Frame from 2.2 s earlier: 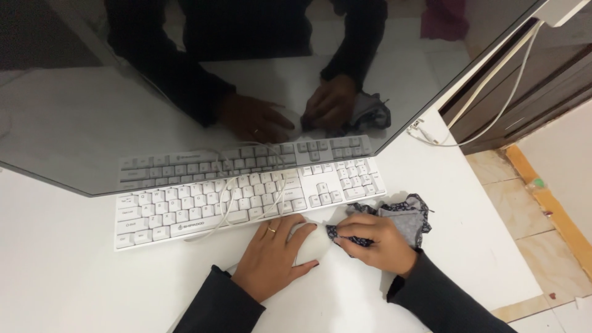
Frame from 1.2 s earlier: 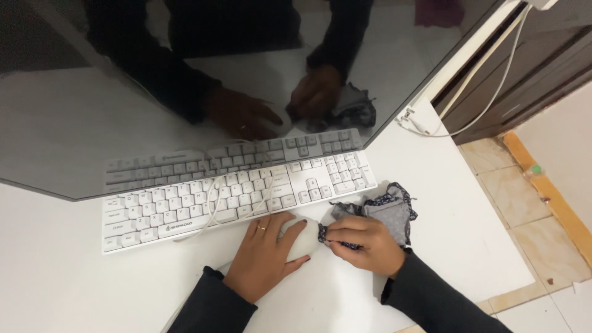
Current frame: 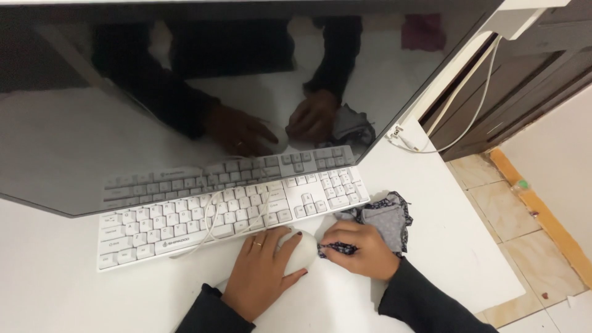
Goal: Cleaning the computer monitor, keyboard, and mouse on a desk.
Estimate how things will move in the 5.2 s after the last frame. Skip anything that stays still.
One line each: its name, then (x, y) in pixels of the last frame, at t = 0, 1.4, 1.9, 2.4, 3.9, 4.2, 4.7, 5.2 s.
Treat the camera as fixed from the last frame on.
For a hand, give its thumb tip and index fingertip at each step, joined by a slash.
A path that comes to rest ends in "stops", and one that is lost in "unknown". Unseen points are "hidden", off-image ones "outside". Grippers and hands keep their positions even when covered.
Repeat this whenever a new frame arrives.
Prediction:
white wired computer mouse: (296, 253) (295, 248) (299, 248) (273, 265) (280, 262) (277, 273) (276, 267) (282, 274)
dark floral cloth with gray underside: (379, 225) (375, 222) (381, 219) (344, 245) (335, 239) (337, 246) (332, 243) (337, 241)
left hand: (303, 274)/(295, 235) (308, 266)/(297, 232) (308, 272)/(296, 228) (277, 290)/(275, 241) (286, 284)/(274, 239) (289, 292)/(278, 259) (289, 287)/(275, 251) (292, 292)/(281, 256)
right hand: (326, 249)/(323, 240) (321, 244)/(320, 237) (322, 239)/(321, 232) (297, 256)/(296, 240) (310, 261)/(304, 250) (282, 272)/(288, 246) (281, 264)/(281, 241) (294, 271)/(285, 241)

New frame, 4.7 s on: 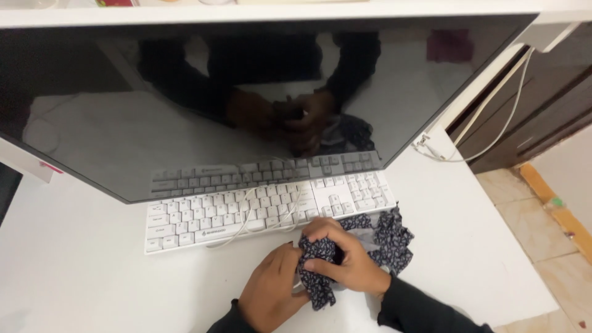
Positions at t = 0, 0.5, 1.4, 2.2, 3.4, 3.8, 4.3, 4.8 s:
white wired computer mouse: (302, 272) (308, 279) hidden hidden (313, 266) (331, 191) (452, 157) (363, 114)
dark floral cloth with gray underside: (359, 250) (363, 248) (369, 246) (371, 245) (366, 266) (346, 242) (458, 168) (376, 168)
left hand: (315, 292)/(302, 256) (318, 298)/(307, 261) (295, 277)/(291, 252) (301, 285)/(287, 271) (309, 270)/(292, 267) (332, 228)/(308, 198) (445, 209)/(426, 109) (341, 127)/(322, 64)
right hand: (308, 269)/(308, 246) (320, 276)/(312, 247) (305, 275)/(302, 260) (302, 288)/(286, 263) (323, 266)/(316, 244) (356, 169)/(324, 163) (491, 92)/(447, 38) (390, 158)/(400, 69)

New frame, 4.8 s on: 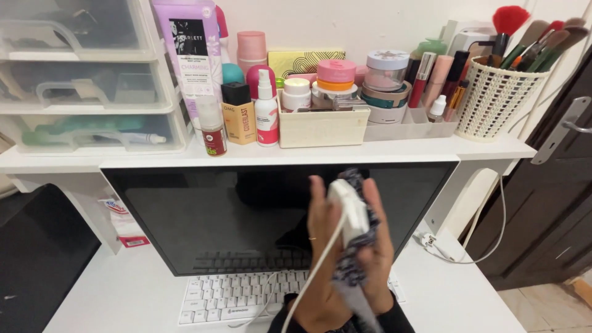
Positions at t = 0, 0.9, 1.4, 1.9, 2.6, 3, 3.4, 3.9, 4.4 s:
white wired computer mouse: (348, 213) (295, 196) (331, 220) (325, 230) (334, 233) (348, 226) (354, 227) (364, 234) (309, 255)
dark floral cloth with gray underside: (357, 248) (317, 237) (350, 260) (346, 269) (343, 265) (357, 264) (351, 266) (384, 266) (341, 273)
left hand: (334, 220)/(323, 183) (315, 214)/(280, 179) (335, 232)/(322, 196) (335, 244)/(316, 213) (319, 255)/(321, 217) (331, 242)/(340, 215) (344, 244)/(348, 216) (346, 255)/(360, 222) (320, 285)/(306, 218)
right hand: (361, 240)/(372, 187) (328, 231)/(335, 184) (361, 216)/(350, 190) (360, 225)/(338, 200) (362, 220)/(351, 185) (382, 226)/(349, 187) (390, 238)/(351, 196) (348, 233)/(353, 201) (305, 256)/(319, 194)

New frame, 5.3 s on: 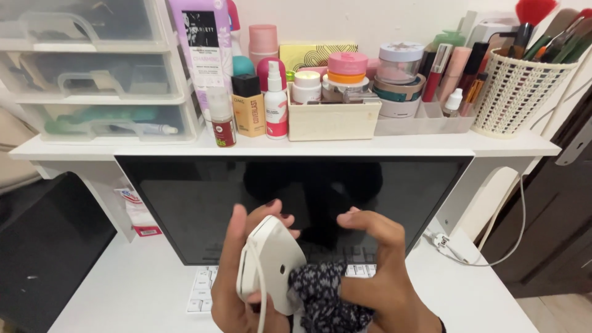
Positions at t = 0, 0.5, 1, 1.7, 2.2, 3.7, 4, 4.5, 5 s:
white wired computer mouse: (272, 265) (272, 285) (278, 273) (275, 256) (303, 253) (287, 275) (285, 287) (276, 272) (269, 277)
dark floral cloth with gray underside: (326, 298) (315, 301) (314, 299) (314, 299) (329, 307) (361, 292) (365, 299) (348, 294) (349, 301)
left hand: (249, 285)/(234, 210) (263, 329)/(245, 228) (268, 301)/(253, 221) (236, 263)/(263, 211) (292, 266)/(305, 217) (303, 302)/(303, 253) (310, 312)/(301, 255) (297, 291)/(282, 230) (293, 294)/(265, 226)
right hand: (327, 307)/(336, 286) (339, 297)/(335, 247) (344, 292)/(355, 231) (326, 307)/(322, 245) (319, 317)/(310, 266) (323, 326)/(327, 240) (338, 277)/(350, 221) (327, 287)/(354, 204) (324, 271)/(355, 220)

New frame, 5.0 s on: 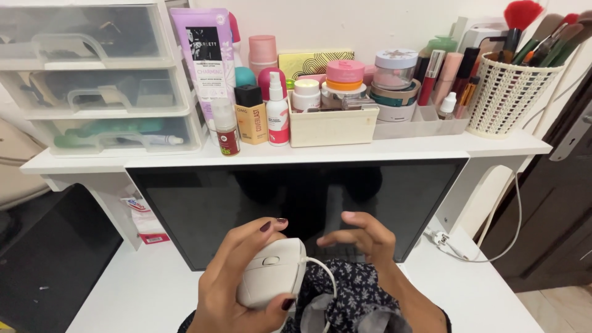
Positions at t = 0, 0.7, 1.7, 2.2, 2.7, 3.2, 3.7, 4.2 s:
white wired computer mouse: (273, 273) (272, 271) (320, 273) (232, 275) (310, 247) (322, 240) (280, 256) (303, 259)
dark floral cloth with gray underside: (350, 298) (344, 273) (352, 261) (304, 280) (339, 279) (340, 262) (322, 288) (332, 281)
left hand: (296, 289)/(268, 225) (245, 283)/(231, 227) (298, 287)/(294, 228) (180, 305)/(181, 236) (279, 259)/(300, 204) (317, 251)/(320, 204) (246, 251)/(265, 197) (276, 259)/(300, 208)
right hand: (325, 270)/(354, 220) (359, 310)/(342, 238) (350, 280)/(354, 249) (292, 316)/(288, 299) (319, 311)/(322, 284) (337, 296)/(327, 253) (323, 289)/(316, 278) (325, 292)/(330, 284)

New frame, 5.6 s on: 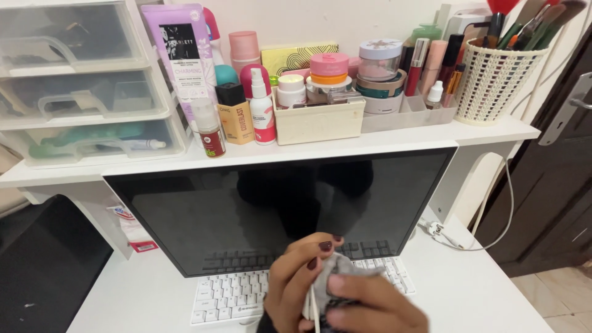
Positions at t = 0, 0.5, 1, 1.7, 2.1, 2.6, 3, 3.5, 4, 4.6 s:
white wired computer mouse: (314, 294) (227, 281) (318, 288) (409, 266) (323, 253) (311, 247) (275, 258) (279, 254) (282, 251) (254, 251)
dark floral cloth with gray underside: (342, 287) (275, 273) (359, 270) (468, 267) (348, 265) (337, 277) (326, 282) (360, 262) (329, 276) (307, 293)
left hand: (326, 298)/(322, 264) (186, 305)/(209, 249) (333, 296)/(306, 241) (428, 315)/(382, 242) (340, 281)/(322, 212) (305, 270)/(306, 207) (241, 295)/(263, 206) (339, 262)/(352, 219) (233, 282)/(256, 209) (213, 278)/(222, 213)
right hand: (339, 309)/(346, 306) (271, 289)/(271, 268) unknown

